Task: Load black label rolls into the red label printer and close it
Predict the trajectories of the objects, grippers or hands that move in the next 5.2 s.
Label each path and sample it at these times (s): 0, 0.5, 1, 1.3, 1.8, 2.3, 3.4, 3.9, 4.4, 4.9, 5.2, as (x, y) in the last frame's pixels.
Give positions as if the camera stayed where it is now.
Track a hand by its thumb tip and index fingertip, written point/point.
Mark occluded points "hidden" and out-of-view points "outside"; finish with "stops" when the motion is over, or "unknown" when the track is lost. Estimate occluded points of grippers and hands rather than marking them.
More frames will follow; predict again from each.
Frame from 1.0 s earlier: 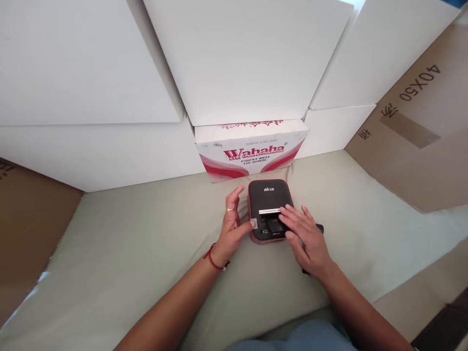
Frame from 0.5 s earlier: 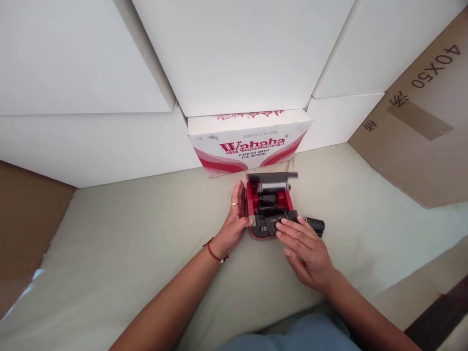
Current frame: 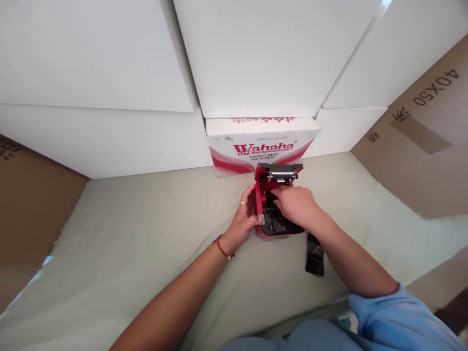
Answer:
black label roll: (272, 202) (287, 215) (341, 238) (355, 234) stops
black label roll: (315, 254) (315, 254) (315, 254) (312, 246) (305, 228) (271, 202) (286, 210) hidden hidden hidden (280, 200)
left hand: (263, 218)/(256, 185) (263, 217)/(256, 185) (263, 217)/(257, 185) (263, 217)/(257, 185) (263, 218)/(257, 185) (263, 217)/(257, 184) (281, 236)/(296, 230) (269, 227)/(280, 210) (260, 215)/(256, 190) (258, 214)/(248, 179) (262, 217)/(253, 183)
right hand: (279, 199)/(274, 197) (293, 208)/(292, 203) (335, 221)/(329, 217) (314, 230)/(308, 225) (314, 221)/(298, 210) (278, 198)/(270, 190) (302, 189)/(293, 180) (297, 215)/(288, 208) (299, 214)/(290, 204) (296, 244)/(288, 235) (289, 213)/(281, 210)

